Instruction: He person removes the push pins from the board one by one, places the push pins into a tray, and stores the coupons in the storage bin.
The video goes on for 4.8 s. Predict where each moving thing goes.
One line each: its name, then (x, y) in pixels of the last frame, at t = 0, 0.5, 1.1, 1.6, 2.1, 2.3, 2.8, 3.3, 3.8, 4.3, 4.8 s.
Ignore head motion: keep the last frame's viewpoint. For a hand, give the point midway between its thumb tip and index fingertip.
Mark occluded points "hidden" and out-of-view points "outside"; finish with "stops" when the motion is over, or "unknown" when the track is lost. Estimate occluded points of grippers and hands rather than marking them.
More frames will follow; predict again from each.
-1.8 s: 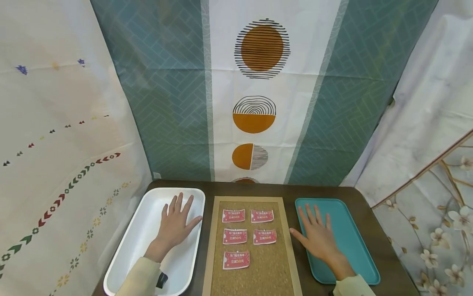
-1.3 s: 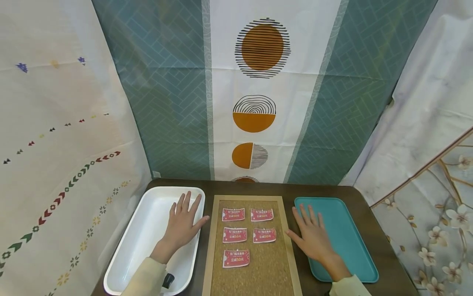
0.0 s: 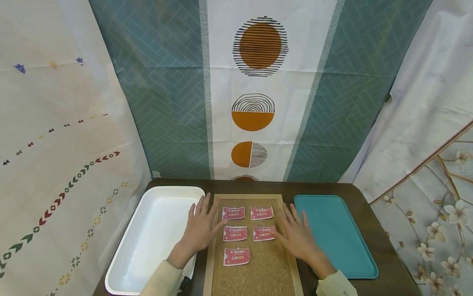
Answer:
left hand: (220, 211) (231, 213) (236, 220) (235, 228) (231, 237) (230, 238) (229, 244) (228, 246) (229, 248) (230, 253) (231, 254)
right hand: (272, 220) (267, 221) (260, 229) (255, 232) (248, 242) (244, 244) (238, 249) stops

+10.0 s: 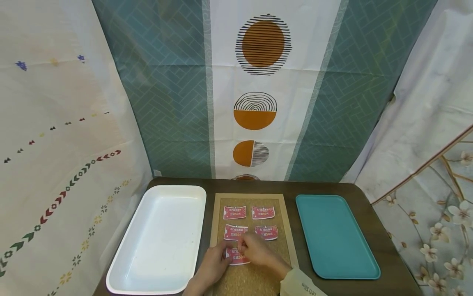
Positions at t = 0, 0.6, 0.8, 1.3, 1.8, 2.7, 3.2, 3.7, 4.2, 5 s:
pink coupon: (238, 257) (239, 257) (239, 257) (239, 256) (238, 252) (236, 248) (235, 243) (231, 241) (227, 240) (219, 236)
small metal push pin: (239, 247) (241, 248) (243, 247) (245, 245) (250, 243) (257, 241) (266, 239) (270, 239) (273, 238) (278, 238)
left hand: (231, 254) (231, 255) (232, 255) (232, 253) (231, 250) (227, 244) (226, 240) (222, 238) (218, 238) (211, 235)
right hand: (237, 250) (240, 250) (242, 248) (243, 246) (246, 245) (253, 243) (262, 240) (266, 239) (270, 237) (275, 237)

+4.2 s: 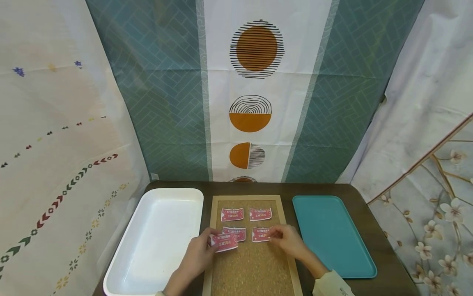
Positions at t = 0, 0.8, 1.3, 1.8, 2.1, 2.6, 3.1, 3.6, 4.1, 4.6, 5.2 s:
pink coupon: (224, 242) (216, 238) (212, 235) (208, 233) (206, 233) (199, 234) (196, 234) (188, 231) (182, 232) (183, 238) (184, 244)
small metal push pin: (270, 239) (275, 239) (280, 239) (284, 239) (287, 240) (292, 239) (297, 239) (303, 240) (308, 241) (311, 242) (312, 244)
left hand: (216, 240) (208, 237) (203, 235) (198, 235) (194, 234) (187, 235) (183, 234) (177, 233) (172, 233) (172, 240) (173, 244)
right hand: (267, 238) (272, 238) (276, 238) (281, 239) (285, 240) (289, 240) (294, 240) (301, 241) (306, 242) (308, 243) (309, 244)

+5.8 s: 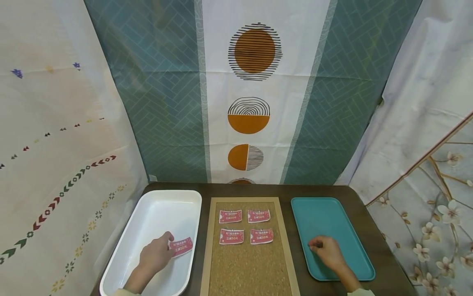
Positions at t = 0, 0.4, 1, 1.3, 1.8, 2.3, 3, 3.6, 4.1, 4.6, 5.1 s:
left hand: (170, 247) (170, 242) (180, 231) (186, 228) (198, 226) (206, 227) (213, 230) (219, 232) stops
right hand: (307, 248) (306, 244) (294, 238) (289, 237) (278, 234) (270, 233) (262, 231) (255, 227) (249, 229) (243, 228) (238, 228)

